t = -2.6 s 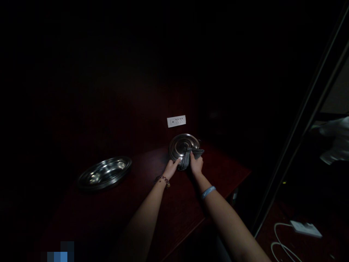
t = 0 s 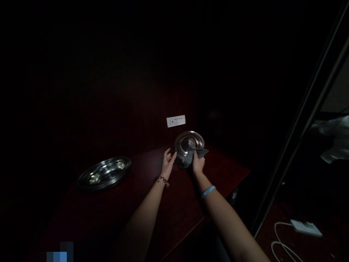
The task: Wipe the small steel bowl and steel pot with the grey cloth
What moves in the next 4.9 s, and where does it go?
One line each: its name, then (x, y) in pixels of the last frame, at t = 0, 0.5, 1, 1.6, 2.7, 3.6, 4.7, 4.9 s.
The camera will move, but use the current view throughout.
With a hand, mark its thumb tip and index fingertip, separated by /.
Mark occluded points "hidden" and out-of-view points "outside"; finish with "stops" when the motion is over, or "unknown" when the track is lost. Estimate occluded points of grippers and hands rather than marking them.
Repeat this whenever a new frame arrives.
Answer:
shallow round steel bowl: (189, 146) (185, 147) stops
left hand: (176, 154)/(171, 149) (182, 158)/(179, 152) (179, 157)/(177, 152) (177, 156)/(176, 153) unknown
right hand: (195, 152)/(194, 153) (191, 152)/(189, 153) (183, 154)/(185, 152) (188, 154)/(188, 154) stops

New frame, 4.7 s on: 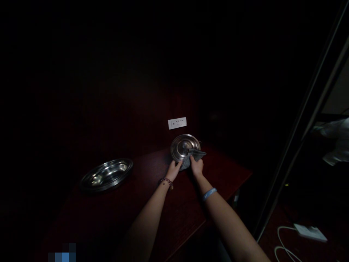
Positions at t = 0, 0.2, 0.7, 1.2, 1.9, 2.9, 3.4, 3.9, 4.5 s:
left hand: (184, 160)/(182, 158) (182, 158)/(182, 158) (175, 155)/(177, 156) (183, 159)/(181, 157) (178, 156)/(179, 159) unknown

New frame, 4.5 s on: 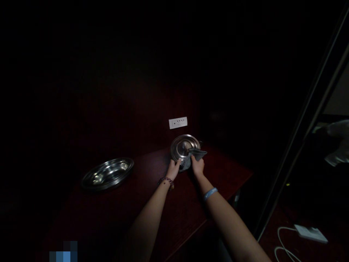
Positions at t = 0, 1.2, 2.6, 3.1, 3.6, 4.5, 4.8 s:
left hand: (181, 159)/(178, 154) (180, 159)/(176, 154) (175, 154)/(176, 154) (184, 160)/(182, 158) (179, 157)/(178, 156) unknown

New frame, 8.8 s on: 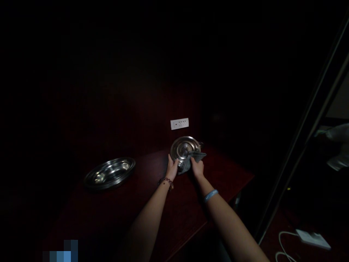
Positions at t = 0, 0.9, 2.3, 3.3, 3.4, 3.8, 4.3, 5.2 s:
left hand: (179, 158)/(173, 151) (182, 160)/(176, 153) (182, 161)/(178, 154) (185, 162)/(179, 155) (185, 162)/(179, 155) (187, 162)/(180, 156) (186, 162)/(181, 155) (184, 161)/(179, 154)

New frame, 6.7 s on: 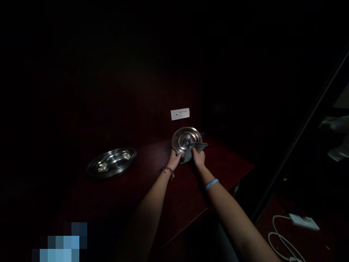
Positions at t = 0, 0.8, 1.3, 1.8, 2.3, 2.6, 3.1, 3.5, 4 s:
shallow round steel bowl: (187, 141) (187, 142) (187, 141) (187, 141) (188, 145) (188, 147) (183, 157) (186, 159) (178, 165)
grey cloth: (193, 148) (192, 149) (192, 149) (192, 150) (191, 154) (193, 159) (190, 169) (192, 172) (186, 178)
right hand: (193, 149)/(192, 150) (194, 149)/(193, 149) (193, 149)/(192, 150) (193, 149)/(192, 151) (192, 154)/(191, 155) (194, 159)/(191, 160) (193, 165)/(190, 165) (194, 169)/(191, 167) (188, 178)/(188, 179)

